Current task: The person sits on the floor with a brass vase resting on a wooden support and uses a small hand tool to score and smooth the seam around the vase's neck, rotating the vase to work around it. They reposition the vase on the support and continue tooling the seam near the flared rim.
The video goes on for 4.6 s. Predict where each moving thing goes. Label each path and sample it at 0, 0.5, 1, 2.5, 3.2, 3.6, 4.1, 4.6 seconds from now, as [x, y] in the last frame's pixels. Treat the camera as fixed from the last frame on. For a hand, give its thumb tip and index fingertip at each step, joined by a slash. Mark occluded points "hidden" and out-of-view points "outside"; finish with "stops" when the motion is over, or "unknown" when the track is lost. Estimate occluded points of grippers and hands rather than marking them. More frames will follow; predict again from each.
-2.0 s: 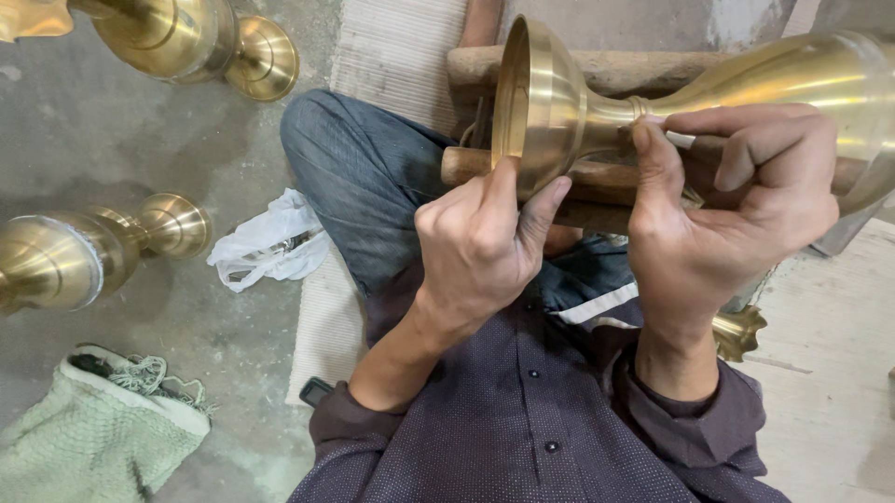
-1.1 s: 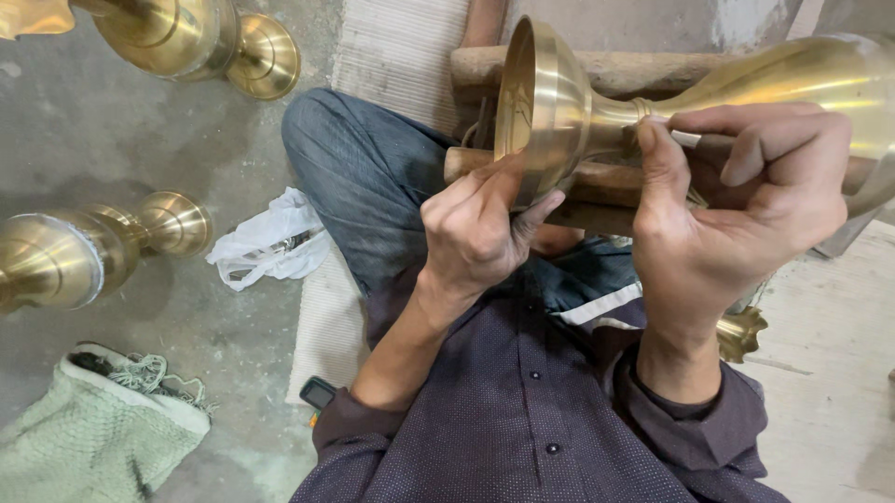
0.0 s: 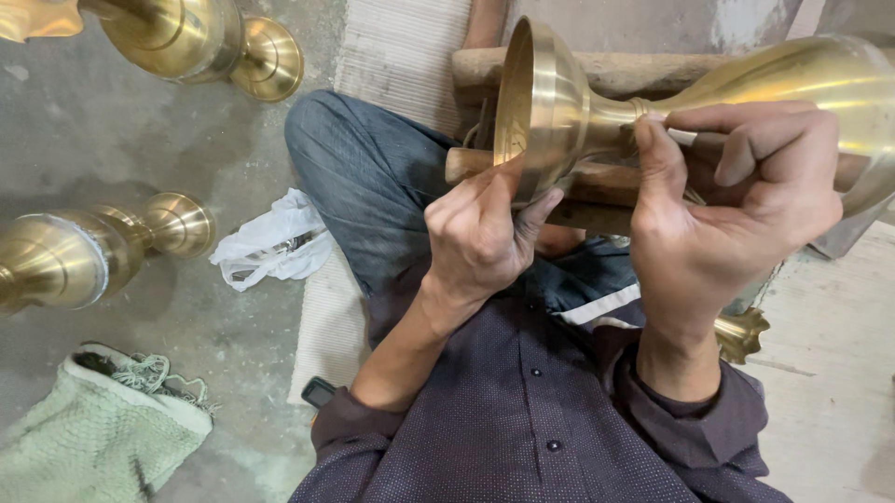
wooden-handled scoring tool: [702, 141] [701, 139] [700, 142] [706, 164] [685, 155] [685, 160] [683, 161] [688, 156]
left hand: [558, 189]/[518, 155] [566, 181]/[516, 156] [575, 170]/[521, 130] [546, 193]/[515, 165] [549, 189]/[517, 156] [549, 195]/[513, 164] [552, 186]/[508, 172] [551, 186]/[512, 161]
right hand: [647, 136]/[706, 170] [648, 122]/[699, 166] [636, 126]/[698, 172] [658, 138]/[700, 178] [627, 123]/[667, 184] [628, 133]/[669, 198] [625, 141]/[674, 203] [629, 124]/[673, 193]

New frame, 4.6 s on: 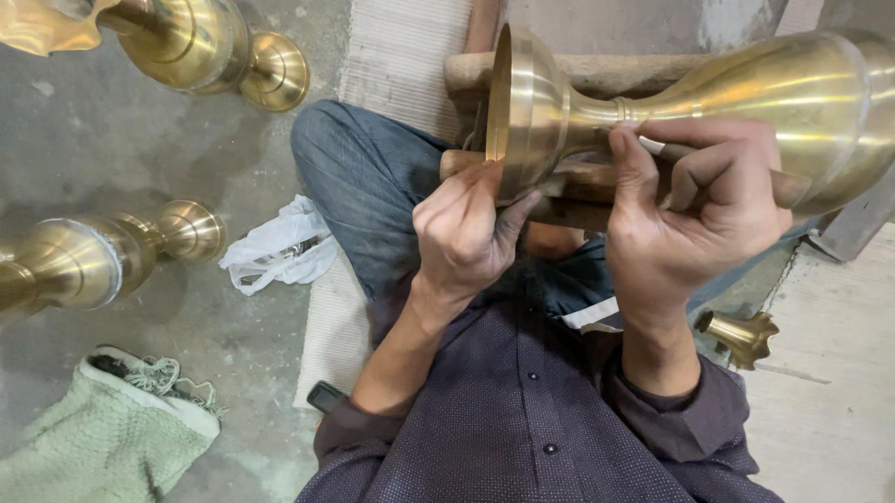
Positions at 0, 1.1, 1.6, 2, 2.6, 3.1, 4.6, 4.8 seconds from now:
right hand: [616, 123]/[660, 189] [612, 144]/[660, 200] [615, 131]/[668, 184] [611, 136]/[662, 191] [609, 143]/[657, 205] [622, 128]/[664, 192] [613, 134]/[662, 189] [610, 129]/[661, 193]

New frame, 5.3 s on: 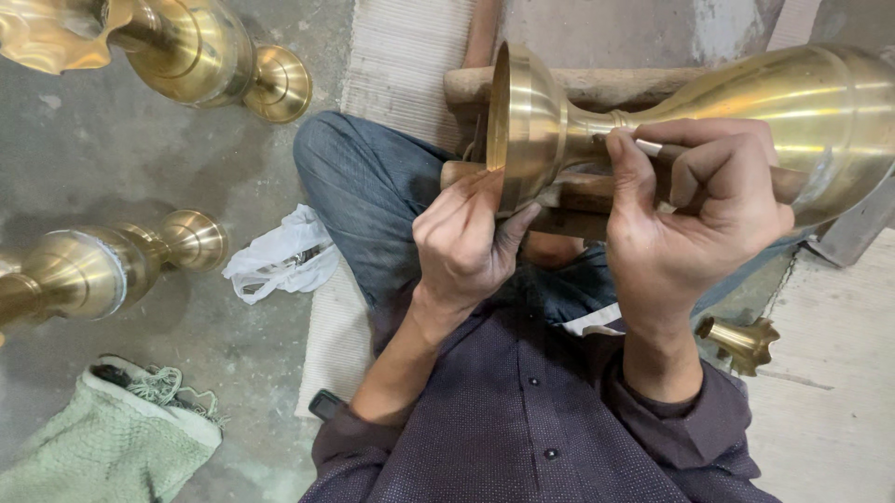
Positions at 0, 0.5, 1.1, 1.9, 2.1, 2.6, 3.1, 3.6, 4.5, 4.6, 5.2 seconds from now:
large brass vase: [702, 108] [697, 112] [699, 111] [699, 112] [699, 112] [700, 114] [697, 115] [697, 114] [699, 118] [701, 118] [703, 133]
wooden-handled scoring tool: [670, 154] [667, 160] [669, 159] [669, 159] [667, 162] [666, 163] [666, 167] [667, 164] [658, 171] [659, 171] [740, 214]
left hand: [543, 195]/[508, 170] [546, 197]/[501, 184] [542, 197]/[505, 192] [534, 199]/[508, 173] [537, 199]/[503, 189] [547, 191]/[506, 176] [535, 202]/[502, 188] [549, 197]/[509, 187] [548, 169]/[526, 165] [548, 171]/[526, 167] [511, 206]/[501, 184]
right hand: [615, 135]/[664, 190] [610, 143]/[661, 198] [613, 141]/[665, 203] [611, 138]/[660, 193] [610, 141]/[662, 200] [610, 148]/[661, 200] [608, 144]/[660, 207] [610, 146]/[660, 196] [601, 152]/[654, 204] [606, 153]/[657, 201] [689, 185]/[739, 234]

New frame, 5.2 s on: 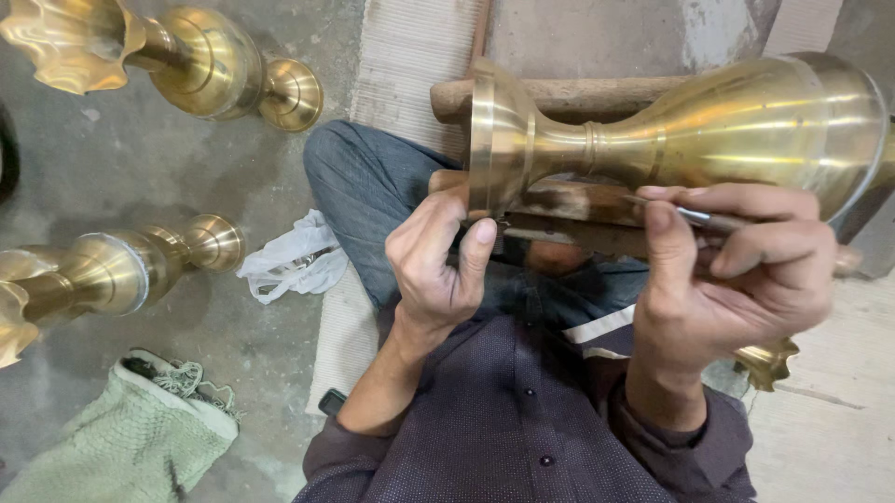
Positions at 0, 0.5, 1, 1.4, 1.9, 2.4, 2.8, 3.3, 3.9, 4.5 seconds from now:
large brass vase: [682, 142] [681, 113] [683, 113] [684, 114] stops
wooden-handled scoring tool: [720, 224] [620, 158] [618, 155] [621, 157] [621, 159] [619, 163] [620, 162] [616, 162] stops
left hand: [493, 214]/[485, 192] [498, 212]/[490, 198] [501, 211]/[487, 206] [502, 209]/[488, 204] [506, 214]/[488, 205] [506, 210]/[485, 190] [506, 209]/[478, 220] [505, 212]/[487, 193] [500, 213]/[477, 219] [503, 214]/[484, 208]
right hand: [668, 195]/[720, 244] [578, 150]/[634, 153] [570, 143]/[620, 145] [571, 136]/[618, 152] [573, 141]/[619, 171] [569, 142]/[617, 175] [566, 144]/[612, 169] [567, 142]/[613, 176] [565, 142]/[611, 179] [561, 151]/[611, 195]

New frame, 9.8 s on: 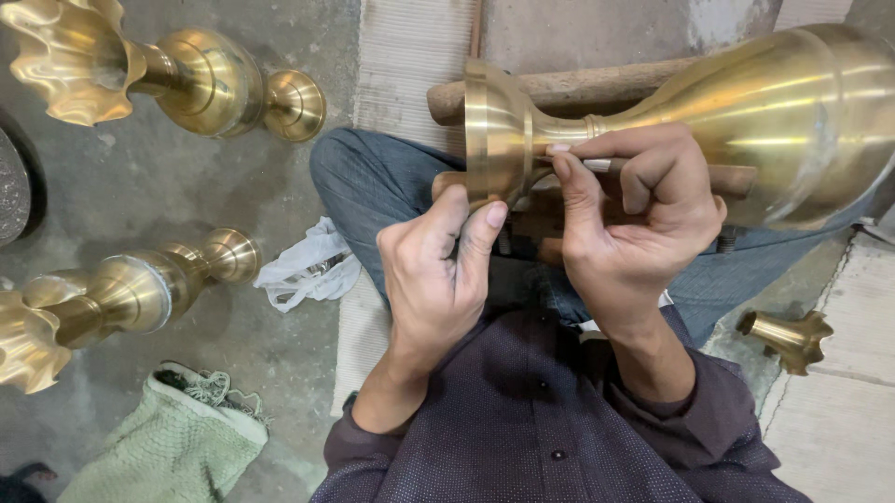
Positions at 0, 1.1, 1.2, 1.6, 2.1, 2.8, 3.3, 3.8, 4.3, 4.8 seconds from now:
large brass vase: [682, 110] [681, 110] [682, 110] [681, 109] [680, 112] [682, 111] [681, 114] [686, 132] [684, 110] [681, 111]
wooden-handled scoring tool: [617, 166] [617, 164] [617, 163] [617, 162] [616, 168] [616, 164] [616, 168] [811, 186] [630, 169] [625, 166]
left hand: [500, 201]/[478, 221] [496, 188]/[465, 226] [495, 184]/[470, 223] [502, 220]/[493, 201] [493, 202]/[474, 229] [497, 211]/[474, 235] [495, 182]/[489, 199] [487, 211]/[481, 196] [498, 219]/[493, 211] [498, 218]/[489, 213]
right hand: [559, 149]/[619, 199] [561, 145]/[618, 196] [564, 148]/[618, 194] [561, 142]/[612, 191] [560, 149]/[615, 202] [559, 142]/[606, 197] [558, 149]/[609, 198] [731, 160]/[786, 207] [577, 154]/[617, 189] [566, 143]/[607, 190]

